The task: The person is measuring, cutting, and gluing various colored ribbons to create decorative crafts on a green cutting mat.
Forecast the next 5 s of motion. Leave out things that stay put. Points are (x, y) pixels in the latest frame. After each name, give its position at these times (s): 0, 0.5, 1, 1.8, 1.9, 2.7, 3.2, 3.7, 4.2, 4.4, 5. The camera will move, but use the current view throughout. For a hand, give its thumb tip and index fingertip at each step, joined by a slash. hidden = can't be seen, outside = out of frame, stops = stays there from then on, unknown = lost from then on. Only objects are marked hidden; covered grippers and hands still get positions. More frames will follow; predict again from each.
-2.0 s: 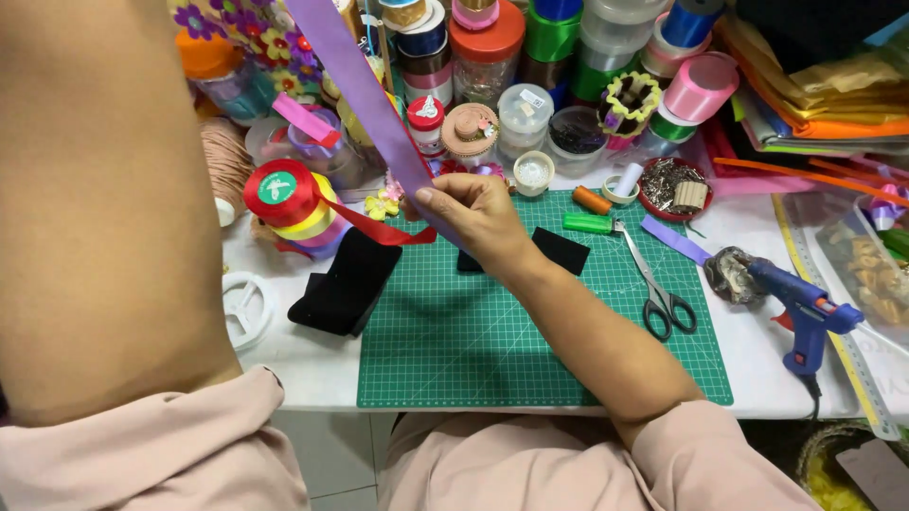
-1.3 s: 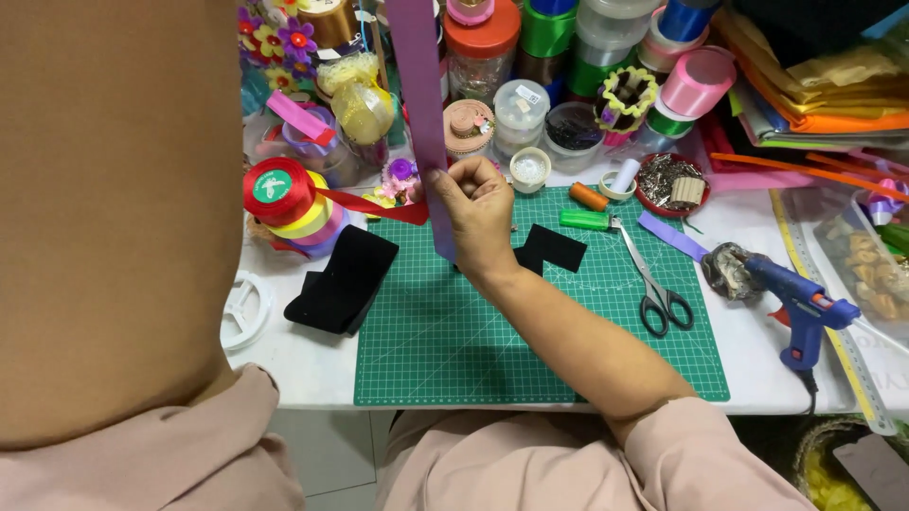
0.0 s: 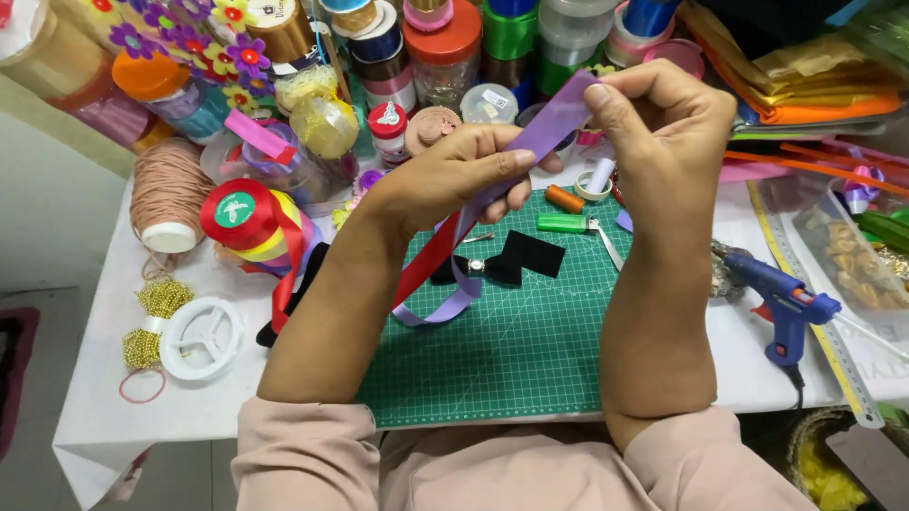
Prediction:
long lavender ribbon: (490, 192) (587, 157) (631, 154) (574, 150) (553, 150) (629, 174) (703, 198) (604, 308) (638, 191) (611, 207) (568, 191)
red ribbon strip: (429, 258) (419, 263) (393, 259) (476, 173) (475, 163) (475, 212) (476, 252) (457, 252) (344, 290) (451, 296) (492, 197)
left hand: (535, 157)/(561, 168) (509, 216)/(524, 235) (493, 223)/(507, 253) (440, 211)/(446, 248) (427, 203)/(433, 241) (479, 256)/(491, 207) (724, 232)/(663, 199) (688, 206)/(643, 219) (631, 233)/(638, 251) (577, 244)/(591, 274) (442, 259)/(423, 260)
right hand: (593, 83)/(590, 93) (786, 39)/(778, 61) (888, 64)/(890, 84) (817, 55)/(813, 62) (774, 62)/(771, 72) unknown

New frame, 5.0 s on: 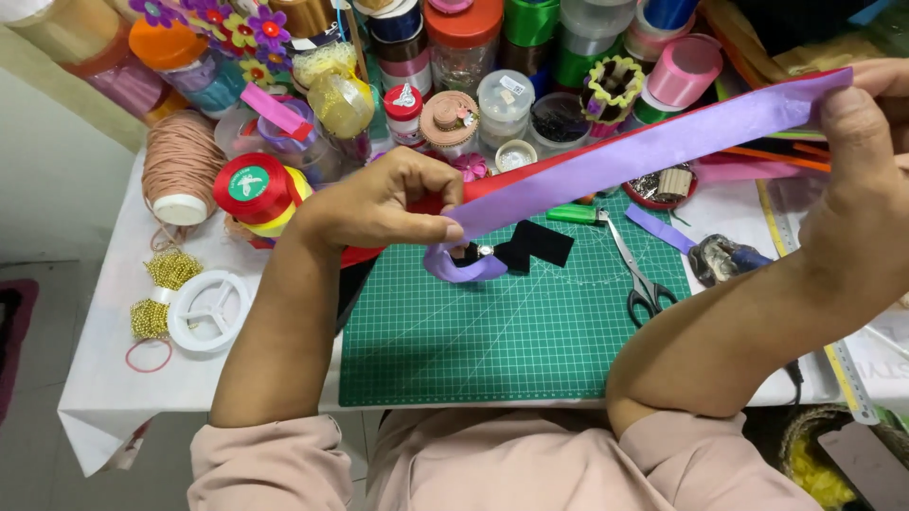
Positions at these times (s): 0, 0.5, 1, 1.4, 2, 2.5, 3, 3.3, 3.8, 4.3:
long lavender ribbon: (596, 170) (572, 158) (556, 153) (559, 147) (558, 145) (526, 175) (419, 252) (425, 220) (422, 215) (488, 202)
red ribbon strip: (518, 173) (586, 135) (613, 155) (559, 130) (558, 129) (533, 159) (522, 214) (516, 249) (395, 209) (426, 196)
left hand: (466, 233)/(447, 233) (403, 217)/(392, 219) (381, 209)/(361, 210) (379, 209)/(358, 206) (378, 207)/(360, 196) (399, 211)/(408, 194) (424, 223)/(433, 194) (426, 200)/(411, 149) (427, 232)/(443, 220) (309, 214)/(287, 152)
right hand: (842, 95)/(831, 90) (868, 85)/(858, 85) (877, 67)/(861, 69) (857, 55)/(849, 72) (860, 55)/(852, 68) (742, 92)/(747, 79) (423, 210)/(419, 213) (430, 199)/(433, 207) (442, 202)/(442, 209) (522, 186)/(518, 192)

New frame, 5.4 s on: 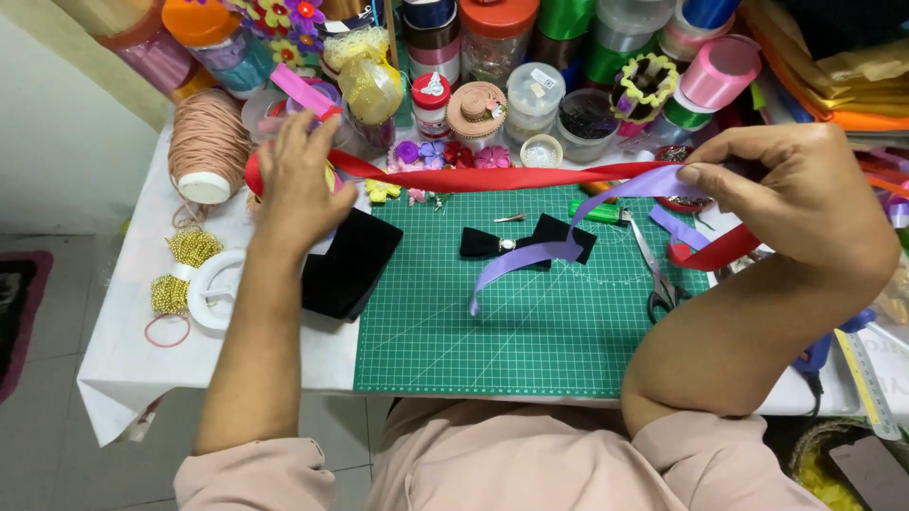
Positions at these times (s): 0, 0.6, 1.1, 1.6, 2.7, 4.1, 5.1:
long lavender ribbon: (639, 186) (564, 209) (622, 188) (614, 179) (593, 185) (547, 169) (544, 165)
red ribbon strip: (518, 177) (497, 229) (537, 184) (541, 160) (521, 156) (541, 153) (710, 239)
red ribbon spool: (260, 172) (283, 171) stops
left hand: (357, 184)/(346, 125) (545, 200)/(565, 191) (459, 199)/(474, 214) (477, 174)/(482, 146) (578, 202)/(581, 199) (407, 164)/(415, 138) (346, 153)/(336, 137)
right hand: (681, 173)/(684, 176) (579, 199)/(590, 204) (653, 182)/(656, 179) (644, 168)/(650, 175) (618, 176)/(625, 173) (629, 160)/(628, 168) (671, 158)/(672, 159)

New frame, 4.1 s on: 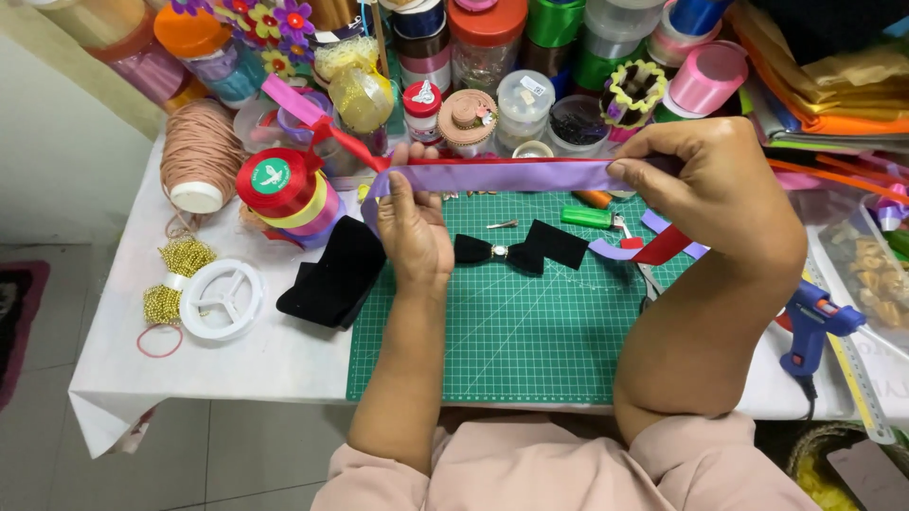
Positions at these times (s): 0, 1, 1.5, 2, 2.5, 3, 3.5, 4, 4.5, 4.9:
long lavender ribbon: (533, 176) (530, 172) (521, 170) (522, 172) (441, 191) (436, 183) (432, 188) (470, 213) (542, 196) (549, 195)
red ribbon strip: (525, 160) (693, 244) (688, 245) (687, 244) (498, 211) (681, 240) (680, 238) (689, 216) (473, 199) (473, 191)
red ribbon spool: (274, 180) (274, 180) (274, 180) (274, 180) (287, 195) (304, 214) (356, 282) (359, 270) (249, 226) (232, 206)
left hand: (395, 172)/(404, 147) (335, 162)/(326, 146) (313, 159)/(289, 143) (309, 159)/(281, 144) (392, 178)/(357, 172) (419, 180)/(371, 165) (389, 261)/(337, 214) (384, 291)/(353, 235) (293, 229)/(204, 211) (293, 204)/(184, 190)
right hand: (611, 167)/(611, 175) (653, 165)/(653, 166) (639, 166)/(639, 170) (633, 169)/(634, 174) (491, 177)/(486, 145) (425, 190)/(430, 188) (442, 186)/(451, 187) (485, 199)/(495, 201) (558, 185)/(566, 187) (577, 191)/(589, 186)

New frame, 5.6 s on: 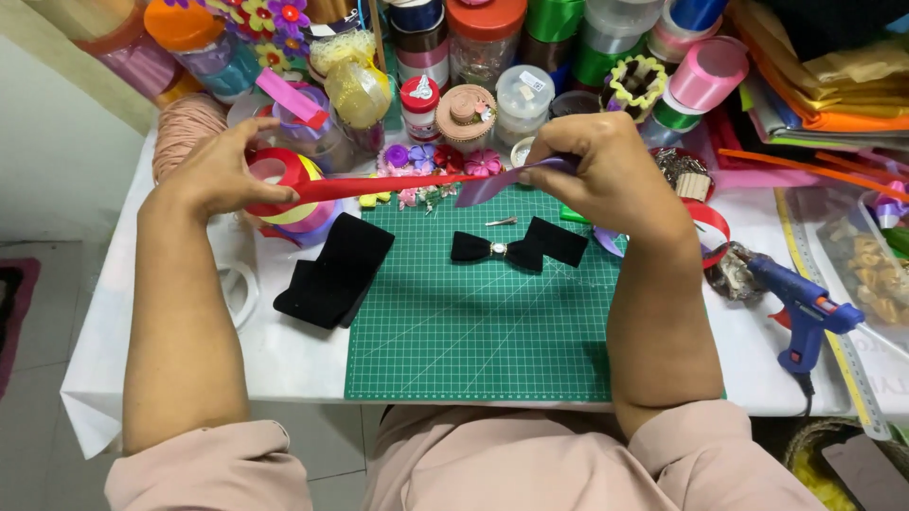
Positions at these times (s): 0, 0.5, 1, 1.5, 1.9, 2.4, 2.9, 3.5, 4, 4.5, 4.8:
long lavender ribbon: (497, 183) (494, 177) (486, 181) (490, 174) (483, 170) (486, 161) (491, 157) (482, 163) (482, 166) (484, 168) (476, 173)
red ribbon strip: (426, 182) (419, 182) (701, 217) (698, 214) (701, 214) (701, 213) (699, 211) (693, 212) (585, 219) stops
left hand: (291, 202)/(278, 124) (292, 200)/(272, 121) (477, 206)/(483, 155) (476, 187)/(471, 192) (474, 186)/(477, 176) (462, 180)/(472, 161) (453, 167)/(463, 179) (450, 171)/(445, 177) (438, 185)/(438, 191) (439, 197)/(444, 190) (436, 201)/(449, 184)
right hand: (518, 173)/(528, 173) (509, 169)/(519, 170) (512, 164)/(511, 169) (505, 167)/(506, 168) (505, 166)/(507, 168) (511, 161)/(513, 164) (515, 156)/(513, 157) (506, 157)/(518, 162) (509, 158)/(522, 163) (509, 158)/(519, 163) (504, 159)/(514, 164)

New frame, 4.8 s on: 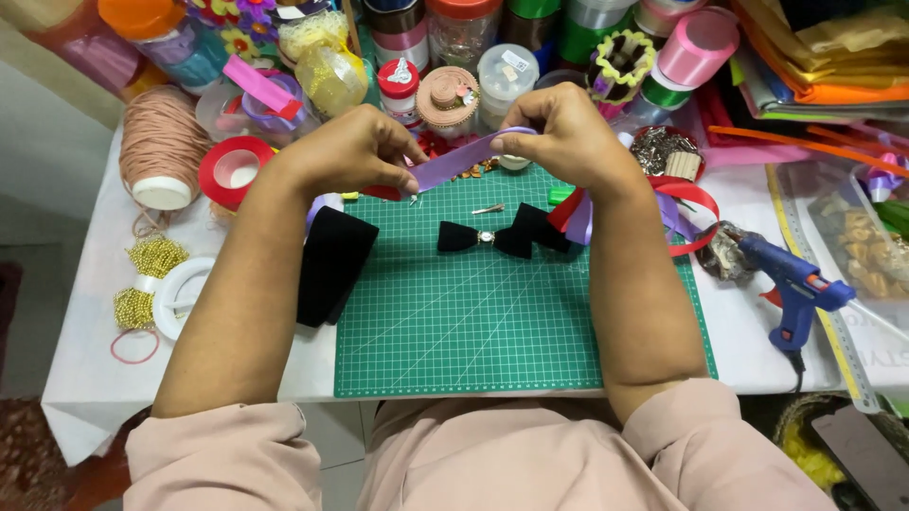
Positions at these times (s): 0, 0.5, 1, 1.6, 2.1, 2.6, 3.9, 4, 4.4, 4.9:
long lavender ribbon: (457, 162) (518, 189) (556, 219) (549, 216) (546, 215) (544, 216) (547, 214) (548, 215) (548, 216) (566, 193)
red ribbon strip: (568, 209) (524, 209) (556, 226) (556, 226) (554, 226) (552, 225) (556, 225) (556, 225) (557, 226) (588, 209)
black-handled scissors: hidden hidden (654, 287) (688, 332) (480, 279) (448, 263) (442, 264) (442, 265) (480, 292) (491, 300)
left hand: (416, 193)/(429, 173) (419, 190)/(445, 139) (414, 184)/(439, 122) (413, 184)/(436, 114) (413, 181)/(432, 117) (415, 185)/(444, 132) (417, 186)/(450, 139) (417, 186)/(448, 142) (422, 190)/(438, 160) (474, 330)/(479, 311)
right hand: (486, 146)/(497, 150) (548, 201)/(541, 178) (659, 317)/(677, 304) (690, 360)/(711, 345) (478, 312)/(489, 300) (444, 279)/(455, 284) (434, 280)/(449, 289) (436, 280)/(452, 289) (503, 309)/(504, 294) (483, 300)/(464, 255)

